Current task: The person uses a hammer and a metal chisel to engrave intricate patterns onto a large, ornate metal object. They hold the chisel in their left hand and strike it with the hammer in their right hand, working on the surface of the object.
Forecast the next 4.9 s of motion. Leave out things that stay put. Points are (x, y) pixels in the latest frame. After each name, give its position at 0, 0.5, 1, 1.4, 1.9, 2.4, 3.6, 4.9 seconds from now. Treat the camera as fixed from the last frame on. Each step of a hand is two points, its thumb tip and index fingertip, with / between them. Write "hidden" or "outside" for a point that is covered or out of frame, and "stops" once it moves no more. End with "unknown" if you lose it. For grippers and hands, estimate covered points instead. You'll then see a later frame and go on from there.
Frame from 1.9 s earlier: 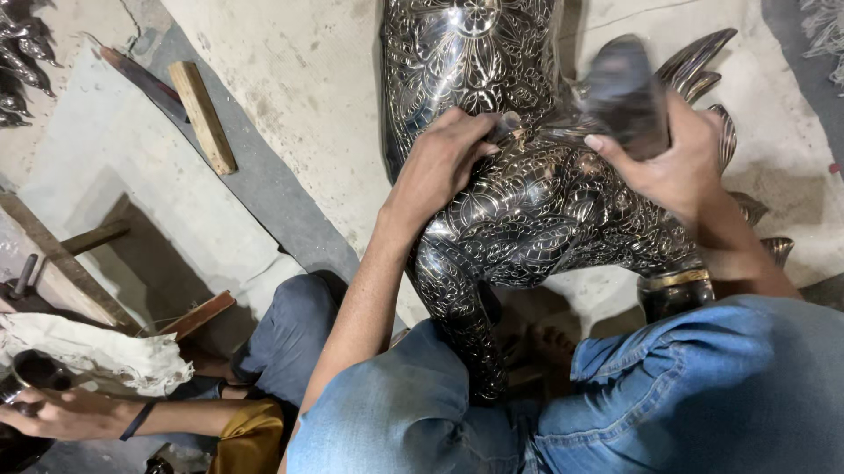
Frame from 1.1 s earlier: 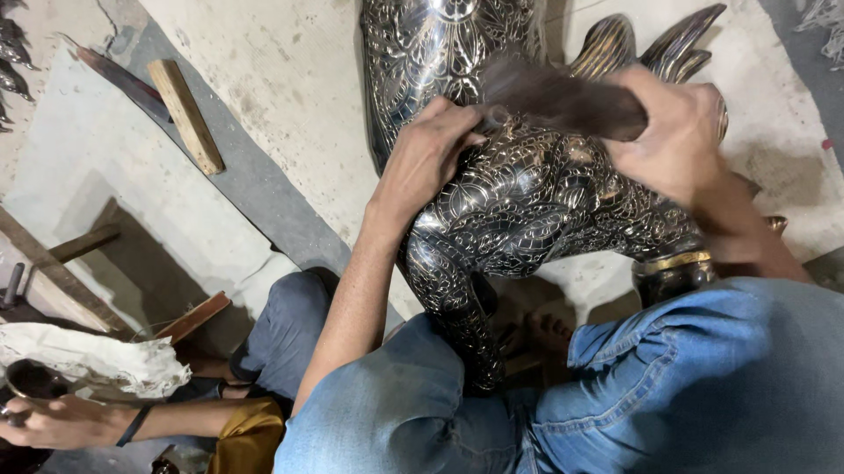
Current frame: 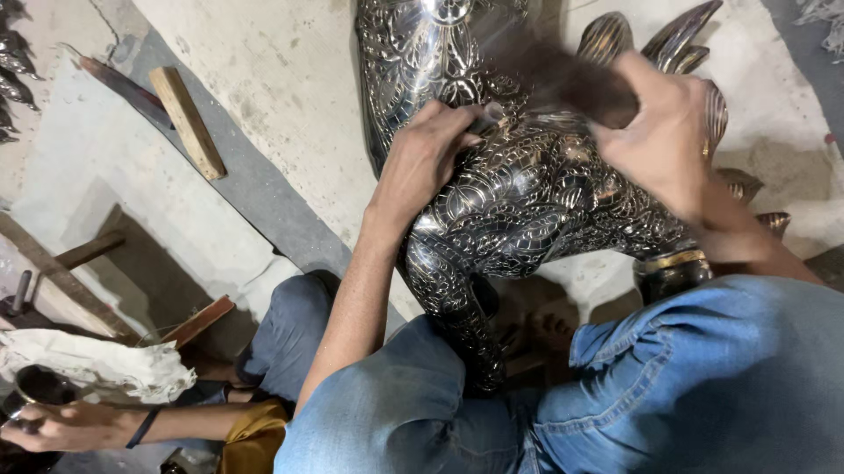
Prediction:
wooden block mallet: (561, 71) (591, 51) (613, 52) (547, 94) (582, 52) (570, 54) (584, 59) (527, 116)
right hand: (589, 107)/(599, 104) (592, 95)/(602, 92) (594, 97)/(605, 98) (584, 104)/(595, 94) (610, 97)/(607, 89) (614, 94)/(619, 97) (608, 98)/(611, 95) (607, 105)/(605, 103)

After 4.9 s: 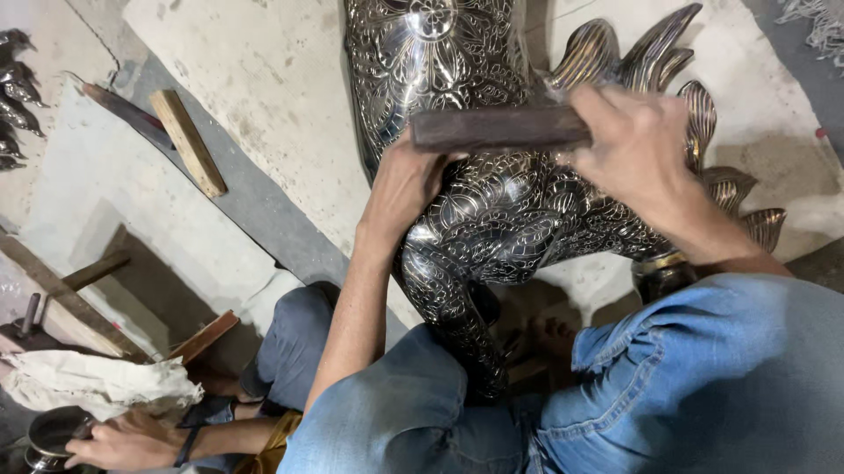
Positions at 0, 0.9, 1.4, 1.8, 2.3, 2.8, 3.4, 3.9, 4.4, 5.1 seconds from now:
wooden block mallet: (501, 129) (506, 124) (509, 129) (595, 70) (596, 94) (528, 141) (660, 88) (568, 79) (569, 84) (542, 99)
small metal chisel: hidden hidden hidden (467, 141) (467, 151) (455, 139) (440, 124) (473, 129) stops
left hand: (461, 149)/(459, 140) (463, 152)/(460, 143) (462, 152)/(462, 140) (462, 155)/(461, 137) (448, 159)/(456, 149) (451, 159)/(457, 147) (449, 145)/(443, 116) (458, 145)/(467, 129) stops
right hand: (576, 116)/(574, 115) (579, 123)/(587, 113) (580, 119)/(582, 112) (564, 127)/(590, 117) (587, 126)/(585, 96) (611, 122)/(590, 94) (612, 154)/(604, 104) (591, 111)/(610, 76) (591, 120)/(590, 89) (585, 113)/(588, 88)

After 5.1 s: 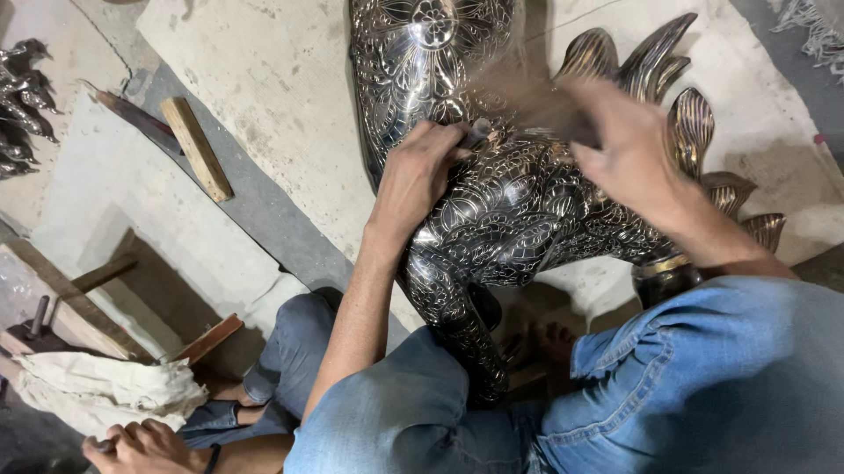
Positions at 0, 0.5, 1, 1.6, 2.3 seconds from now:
wooden block mallet: (541, 103) (526, 103) (617, 68) (511, 108) (506, 100)
right hand: (583, 116)/(585, 91) (584, 115)/(575, 82) (595, 113)/(588, 65) (578, 112)/(574, 66) (578, 116)/(546, 101)

